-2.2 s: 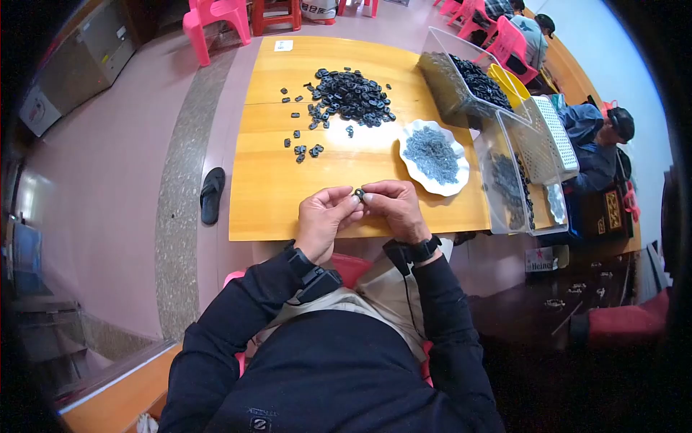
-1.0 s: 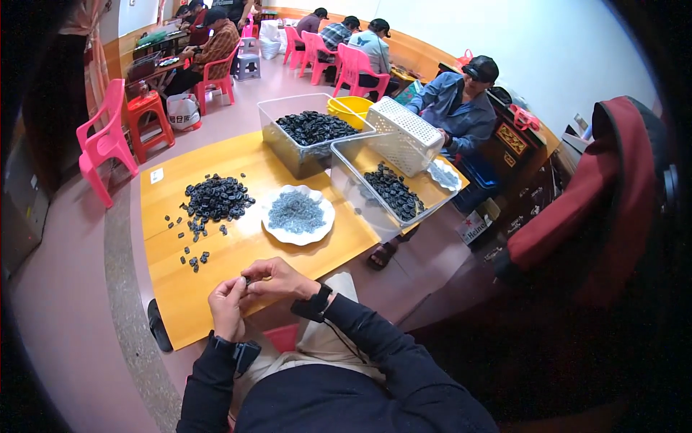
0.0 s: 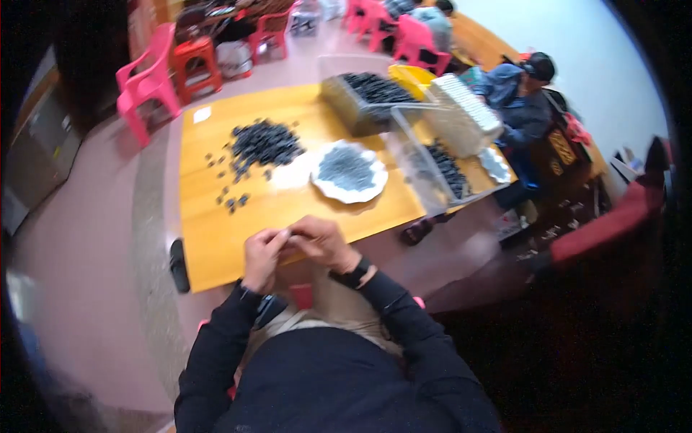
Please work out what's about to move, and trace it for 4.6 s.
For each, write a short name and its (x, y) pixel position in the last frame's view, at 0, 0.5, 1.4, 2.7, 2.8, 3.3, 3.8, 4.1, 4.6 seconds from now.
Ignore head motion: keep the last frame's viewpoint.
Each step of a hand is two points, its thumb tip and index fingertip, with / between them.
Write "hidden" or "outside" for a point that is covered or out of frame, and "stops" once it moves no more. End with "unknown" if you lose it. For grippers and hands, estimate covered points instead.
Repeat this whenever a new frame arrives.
black plastic buckle: (290, 234) (296, 233) (344, 210) hidden hidden hidden hidden hidden hidden
small black plastic insert: (268, 176) (268, 176) (268, 176) (268, 176) (268, 176) (271, 186) (271, 221) (279, 226) (283, 227)
left hand: (283, 233)/(289, 234) (288, 234)/(293, 233) (286, 236)/(288, 233) (289, 232)/(292, 229) (289, 231)/(291, 227) (282, 229)/(285, 225) (269, 224)/(277, 224) (275, 229)/(280, 225) (280, 231)/(284, 225)
right hand: (293, 240)/(291, 231) (296, 239)/(295, 228) (348, 215)/(343, 209) (281, 188)/(282, 181) (275, 186)/(277, 177) (278, 185)/(279, 184) (281, 226)/(280, 221) (289, 233)/(286, 225) (294, 232)/(289, 226)

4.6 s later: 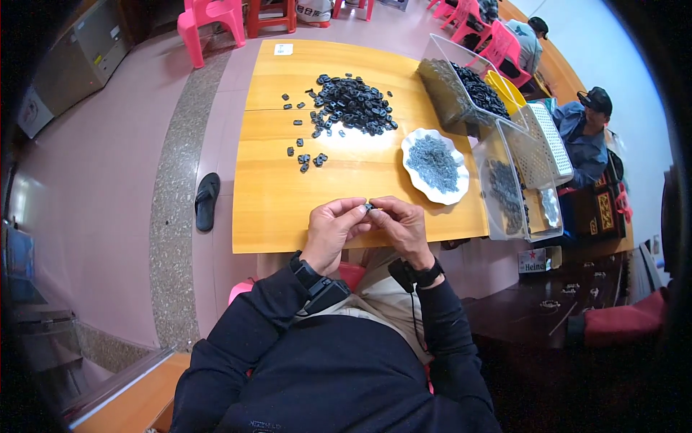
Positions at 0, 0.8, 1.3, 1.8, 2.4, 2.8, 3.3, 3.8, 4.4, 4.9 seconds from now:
left hand: (361, 208)/(366, 203) (365, 213)/(370, 205) (368, 213)/(369, 208) (366, 213)/(368, 209) (368, 215)/(369, 212) (369, 217)/(370, 214) stops
right hand: (373, 213)/(370, 204) (409, 193)/(409, 185) (437, 181)/(439, 176) (437, 178)/(438, 175) (440, 174)/(440, 173) (440, 175)/(438, 170) (443, 181)/(440, 179) (441, 177)/(438, 173) (426, 164)/(423, 158) (430, 165)/(430, 166)

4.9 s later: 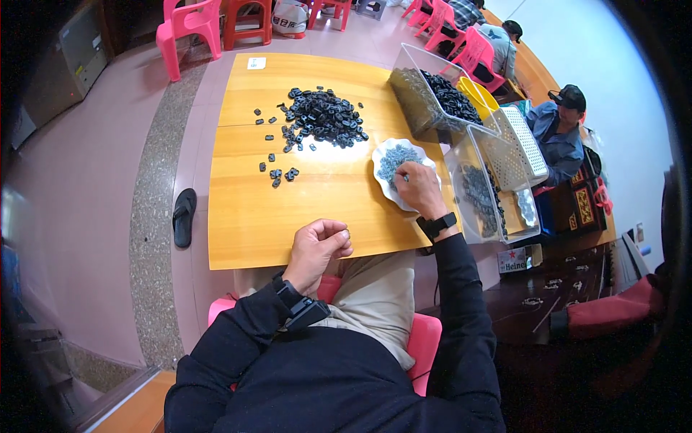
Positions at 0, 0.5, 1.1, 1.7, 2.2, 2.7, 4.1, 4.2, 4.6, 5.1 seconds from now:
right hand: (401, 174)/(401, 175) (405, 177)/(407, 176) (396, 175)/(396, 173) (403, 178)/(404, 176) (404, 183)/(402, 180) (361, 228)/(357, 221) (356, 232)/(353, 228) (356, 233)/(353, 230) (352, 233)/(348, 230) (357, 227)/(351, 226)

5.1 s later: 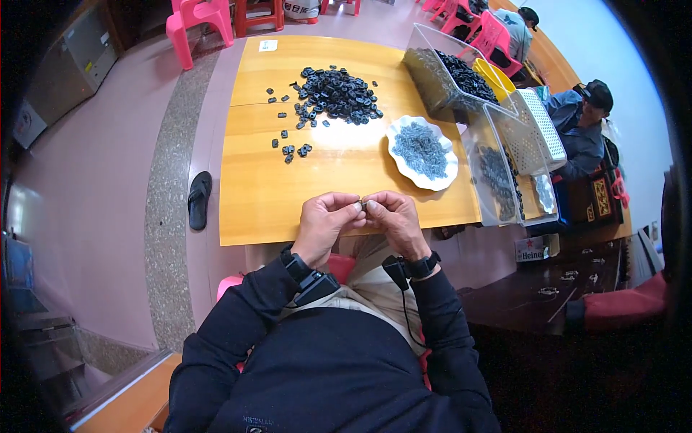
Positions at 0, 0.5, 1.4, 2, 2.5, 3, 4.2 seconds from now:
small black plastic insert: (362, 204) (361, 203) (346, 191) (341, 186) (341, 188) (343, 188) hidden
left hand: (357, 205)/(358, 200) (356, 206)/(358, 201) (342, 193)/(343, 188) stops
right hand: (371, 204)/(365, 202) (369, 205)/(363, 204) (357, 142)/(356, 143) (331, 130)/(334, 125) (357, 112)/(360, 105) (363, 119)/(364, 116) (355, 129)/(356, 123)

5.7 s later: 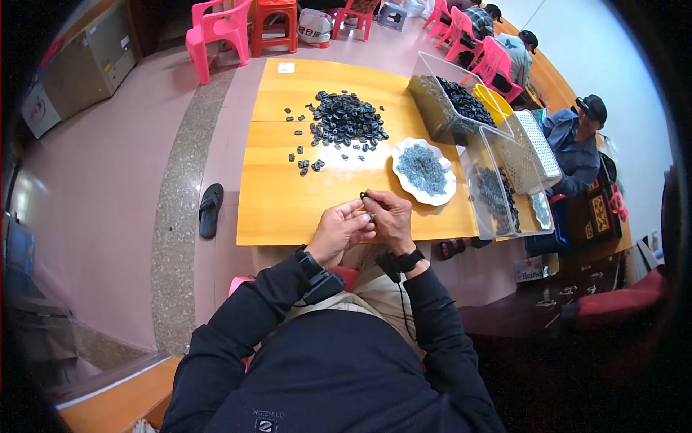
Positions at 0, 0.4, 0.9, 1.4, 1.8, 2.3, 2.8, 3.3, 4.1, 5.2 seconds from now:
small black plastic insert: (371, 216) (368, 214) (363, 210) (363, 211) (360, 212) (357, 211) (357, 212) (359, 213) (361, 215) hidden
black oval plastic shell: (363, 195) (364, 195) (366, 197) (365, 200) (365, 204) (367, 206) (366, 209) stops
left hand: (367, 215)/(371, 201) (363, 213)/(367, 200) (357, 209)/(360, 198) (357, 210)/(362, 201) (357, 213)/(361, 204) (352, 212)/(355, 208) (354, 213)/(355, 209) (354, 214)/(356, 211) (356, 215)/(358, 213) (360, 216)/(357, 214)
right hand: (367, 200)/(366, 192) (368, 200)/(367, 191) (371, 202)/(368, 192) (370, 205)/(366, 196) (368, 211)/(363, 197) (369, 214)/(364, 200) (369, 217)/(365, 203) (369, 218)/(364, 204) (368, 222)/(363, 210) (367, 222)/(359, 211)

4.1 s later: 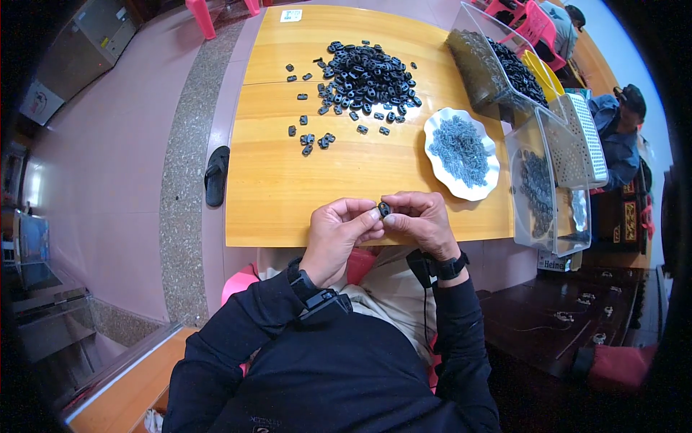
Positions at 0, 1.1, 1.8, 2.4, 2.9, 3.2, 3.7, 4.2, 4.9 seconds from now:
left hand: (374, 211)/(376, 207) (377, 215)/(374, 210) (370, 204)/(370, 202) (372, 204)/(372, 203) (372, 205)/(374, 203) (373, 205)/(374, 203) (375, 205)/(374, 203) (372, 194)/(372, 191) (370, 194)/(370, 192)
right hand: (388, 219)/(383, 201) (387, 221)/(378, 205) (551, 183)/(553, 174) (480, 181)/(485, 177) (479, 180)/(482, 178) (480, 175)/(482, 176) (475, 167)/(478, 162) (475, 170)/(475, 166) (407, 144)/(406, 141)

